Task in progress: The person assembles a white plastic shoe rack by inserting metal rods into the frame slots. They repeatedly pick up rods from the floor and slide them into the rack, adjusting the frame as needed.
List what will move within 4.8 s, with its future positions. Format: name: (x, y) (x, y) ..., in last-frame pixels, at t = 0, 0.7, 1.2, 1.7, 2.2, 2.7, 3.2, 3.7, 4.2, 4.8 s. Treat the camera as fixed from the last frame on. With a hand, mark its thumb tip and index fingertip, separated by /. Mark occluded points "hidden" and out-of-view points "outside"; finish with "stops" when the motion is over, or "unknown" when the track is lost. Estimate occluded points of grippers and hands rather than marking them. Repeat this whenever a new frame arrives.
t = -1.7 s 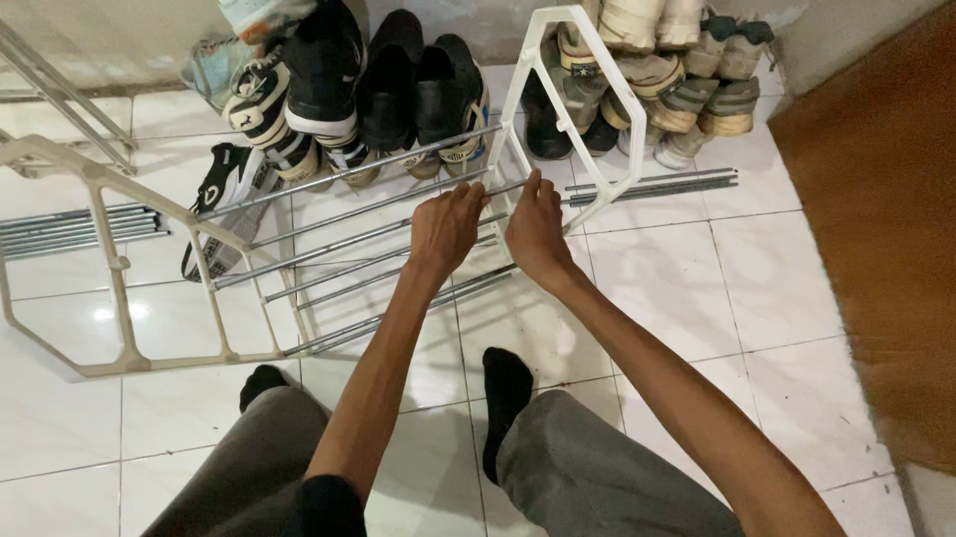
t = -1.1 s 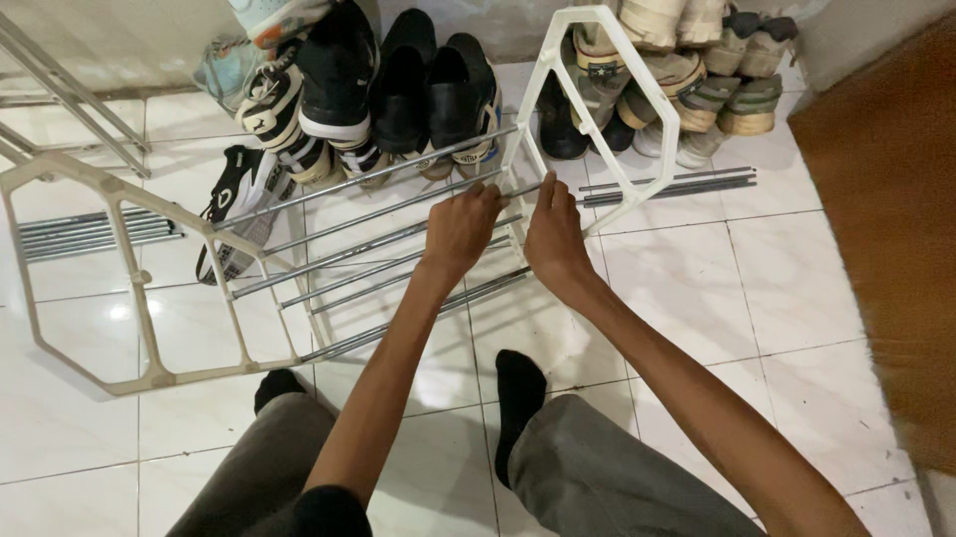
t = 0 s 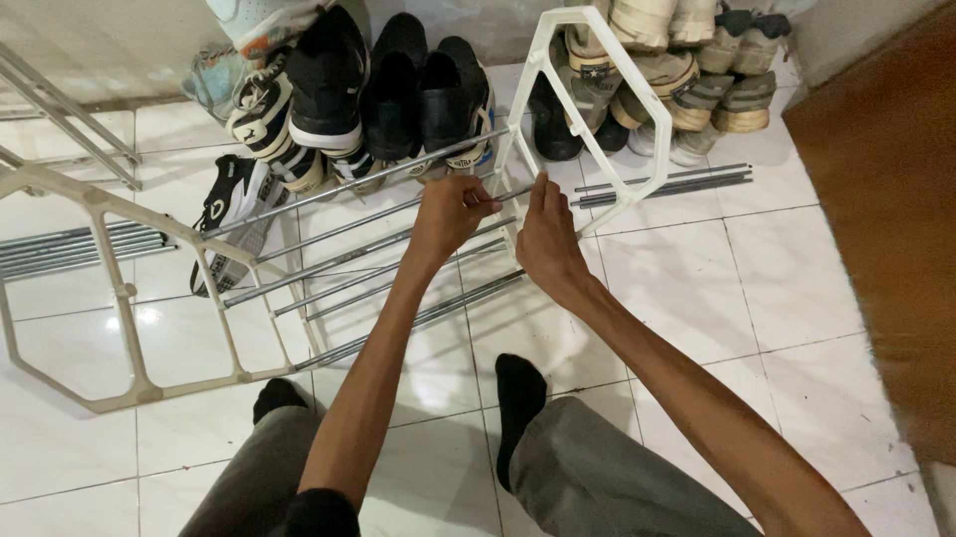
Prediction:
white plastic shoe rack: (381, 248) (377, 235) (381, 219) stops
metal rod: (384, 243) (380, 223) (366, 218) stops
metal rod: hidden hidden hidden hidden (673, 189) (673, 191) (688, 198) (684, 232) (680, 279) (456, 316)
metal rod: hidden hidden hidden hidden hidden hidden (683, 199) (677, 238) stops
left hand: (498, 208)/(485, 204) (491, 198)/(486, 195) (514, 238)/(515, 227) (594, 281)/(594, 269) (571, 228)/(577, 212) (572, 217)/(574, 205) (591, 216)/(593, 216) (613, 245)/(611, 244) (575, 302)/(572, 294) (305, 362)/(299, 335)
right hand: (526, 234)/(545, 177) (523, 249)/(524, 214) (532, 275)/(536, 274) (611, 256)/(618, 251) (602, 242)/(609, 223) (598, 247)/(607, 227) (620, 234)/(628, 202) (658, 255)/(649, 236) (659, 296)/(643, 276) (445, 328)/(408, 315)

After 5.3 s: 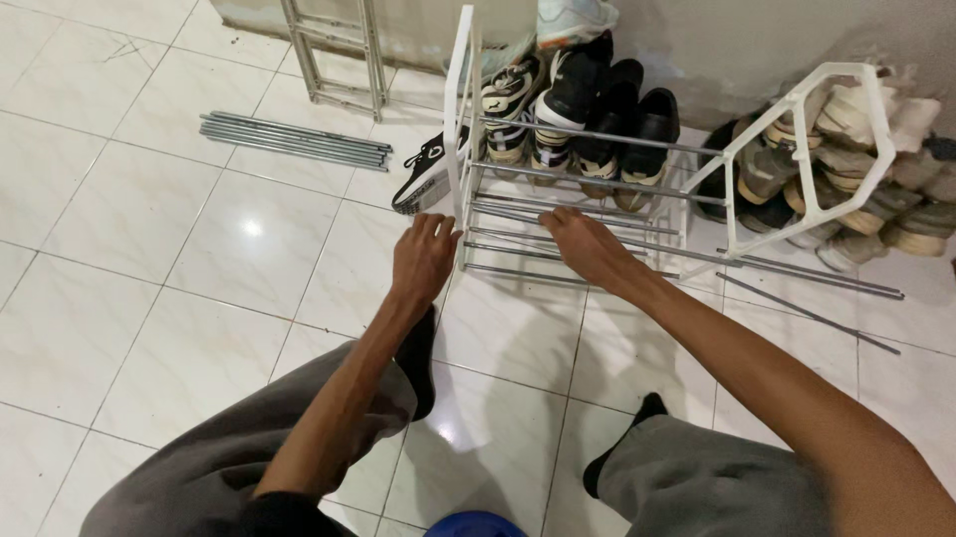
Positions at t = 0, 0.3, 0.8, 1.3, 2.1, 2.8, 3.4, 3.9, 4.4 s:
white plastic shoe rack: (590, 201) (590, 202) (581, 198) (578, 193) (573, 193) (569, 191) (567, 189) stops
metal rod: (595, 239) (599, 238) (593, 237) (584, 245) (589, 229) (578, 230) (579, 228) (578, 231) (574, 223)
left hand: (459, 233)/(452, 220) (456, 232)/(450, 199) (457, 214)/(451, 197) (458, 211)/(450, 195) (454, 210)/(446, 194) (447, 206)/(444, 188) stops
right hand: (565, 234)/(549, 224) (553, 234)/(538, 223) (533, 233)/(529, 221) (521, 226)/(520, 227) (513, 217)/(515, 215) (495, 213)/(501, 212) (492, 211)/(498, 213) (490, 214)/(501, 220) (488, 208)/(496, 207)

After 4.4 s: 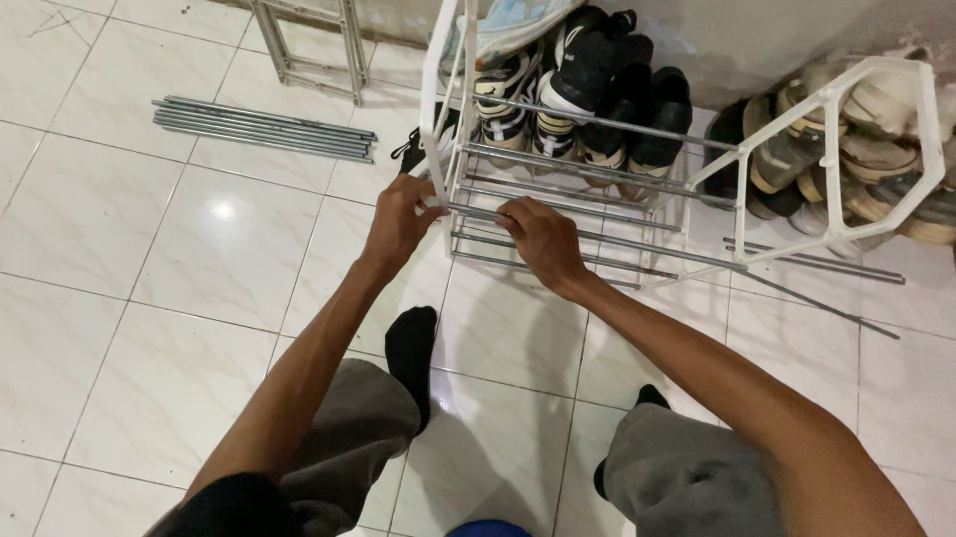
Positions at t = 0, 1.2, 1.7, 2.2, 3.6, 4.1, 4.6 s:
white plastic shoe rack: (575, 188) (591, 192) (607, 190) (608, 185) (595, 184) stops
left hand: (446, 213)/(441, 196) (484, 236)/(473, 228) (607, 243)/(617, 231) (696, 267)/(708, 250) (688, 250)/(708, 241) (697, 251)/(695, 240) (699, 249)/(699, 238)
right hand: (495, 220)/(504, 217) (550, 231)/(555, 218) (639, 249)/(645, 239) (722, 277)/(736, 288) (749, 251)/(741, 241) (753, 249)/(742, 241) (757, 250)/(745, 241)

